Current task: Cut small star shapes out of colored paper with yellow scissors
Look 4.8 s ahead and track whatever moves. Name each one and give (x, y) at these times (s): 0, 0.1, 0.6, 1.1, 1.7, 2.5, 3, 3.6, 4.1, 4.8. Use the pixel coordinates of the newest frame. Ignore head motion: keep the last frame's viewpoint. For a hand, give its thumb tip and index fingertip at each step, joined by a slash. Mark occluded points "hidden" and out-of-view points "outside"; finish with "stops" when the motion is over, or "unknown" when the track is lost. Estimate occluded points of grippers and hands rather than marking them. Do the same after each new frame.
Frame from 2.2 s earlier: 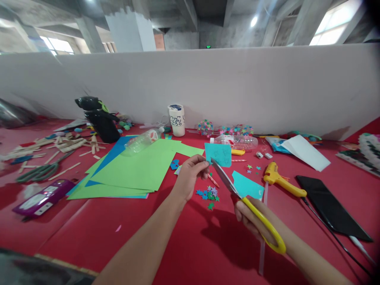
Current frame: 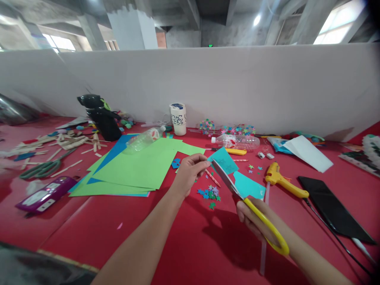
small teal paper piece: (224, 162) (224, 162) (224, 163) (220, 168) (219, 170) (219, 169) (218, 170) (226, 162) stops

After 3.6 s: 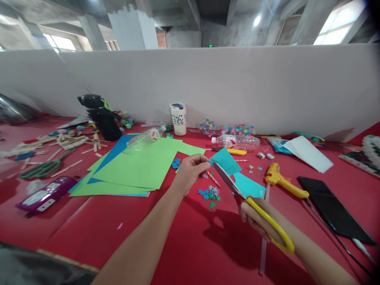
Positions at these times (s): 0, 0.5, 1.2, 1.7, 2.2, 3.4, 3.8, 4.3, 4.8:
small teal paper piece: (226, 162) (228, 161) (228, 162) (227, 161) (227, 161) (217, 178) (216, 177) (230, 163) (221, 167)
left hand: (210, 163)/(209, 165) (213, 164)/(211, 166) (213, 165)/(212, 168) (213, 165)/(211, 168) (213, 163)/(213, 166) (207, 171)/(208, 173) (206, 171)/(206, 172) (217, 164)/(216, 166) (211, 162)/(209, 162)
right hand: (241, 201)/(247, 220) (239, 203)/(243, 221) (233, 205)/(244, 221) (232, 203)/(244, 220) (232, 203)/(242, 218) (240, 204)/(248, 222) (235, 204)/(248, 224) (236, 198)/(240, 217) (231, 203)/(240, 219)

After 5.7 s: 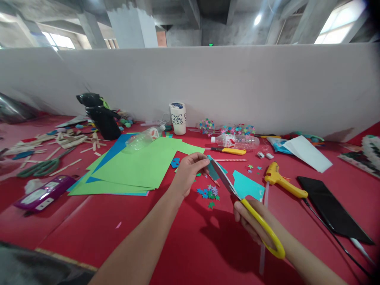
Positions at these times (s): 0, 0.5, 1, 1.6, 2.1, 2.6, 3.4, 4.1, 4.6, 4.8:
small teal paper piece: (217, 169) (216, 169) (209, 172) (207, 174) (208, 174) (214, 173) (214, 174) (220, 172) stops
left hand: (209, 161)/(209, 162) (209, 160)/(208, 162) (206, 165)/(205, 166) (205, 167)/(204, 168) (205, 166)/(204, 167) (211, 165)/(210, 166) (211, 166)/(210, 167) stops
right hand: (233, 203)/(238, 219) (230, 202)/(241, 221) (236, 205)/(244, 223) (231, 207)/(249, 221) (232, 205)/(249, 221) (239, 203)/(245, 222) (236, 203)/(251, 222) (239, 202)/(247, 221) (231, 202)/(243, 219) (230, 205)/(244, 218)

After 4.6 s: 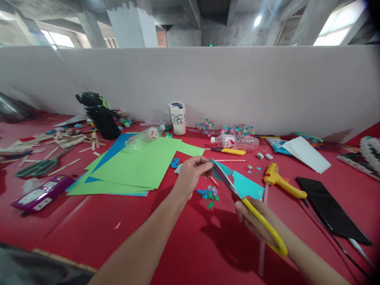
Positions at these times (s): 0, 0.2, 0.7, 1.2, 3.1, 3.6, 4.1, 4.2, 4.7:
yellow-handled scissors: (248, 204) (247, 204) (256, 191) (262, 182) (249, 177) (235, 177) (243, 172) (246, 171) (247, 188)
small teal paper piece: (221, 171) (221, 171) (231, 185) (238, 187) (230, 172) (219, 170) (217, 170) (217, 171) (212, 165)
left hand: (212, 164)/(212, 167) (212, 164)/(213, 167) (224, 175)/(221, 177) (215, 190)/(215, 195) (231, 181)/(230, 182) (219, 180)/(219, 180) (217, 179)/(218, 180) (218, 180)/(217, 181) (213, 175)/(212, 175)
right hand: (231, 203)/(242, 220) (230, 205)/(243, 219) (239, 195)/(249, 202) (249, 187)/(260, 197) (237, 183)/(238, 192) (226, 180)/(226, 177) unknown

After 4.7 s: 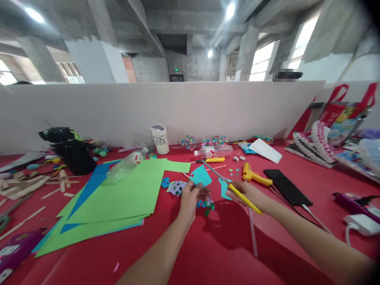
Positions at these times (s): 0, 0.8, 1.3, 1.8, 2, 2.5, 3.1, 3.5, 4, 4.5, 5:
yellow-handled scissors: (232, 188) (244, 204) (246, 207) (247, 207) (248, 207) (247, 206) (244, 207) (243, 202) (239, 193) (235, 185) (241, 198)
small teal paper piece: (201, 177) (204, 176) (206, 179) (209, 182) (209, 182) (211, 183) (215, 185) (218, 183) (227, 186) (222, 186) (202, 175)
left hand: (203, 185)/(203, 185) (203, 181)/(202, 183) (205, 183)/(206, 185) (207, 186)/(209, 188) (208, 186)/(209, 189) (210, 187)/(211, 190) (214, 188)/(215, 192) (218, 185)/(218, 189) (223, 184)/(222, 187) (226, 193)/(225, 193) (205, 181)/(205, 184)
right hand: (225, 194)/(233, 197) (237, 209)/(246, 215) (237, 211)/(249, 218) (238, 213)/(251, 217) (239, 214)/(251, 217) (237, 212)/(251, 216) (234, 213)/(249, 218) (235, 204)/(249, 214) unknown

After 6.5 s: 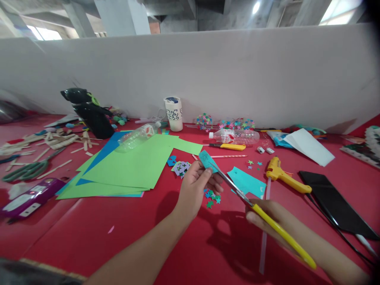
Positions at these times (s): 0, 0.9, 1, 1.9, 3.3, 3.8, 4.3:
right hand: (244, 215)/(256, 225) (241, 213)/(258, 224) (243, 211)/(256, 222) (242, 210)/(257, 221) (242, 207)/(249, 228) (239, 208)/(246, 232) (237, 209)/(250, 230)

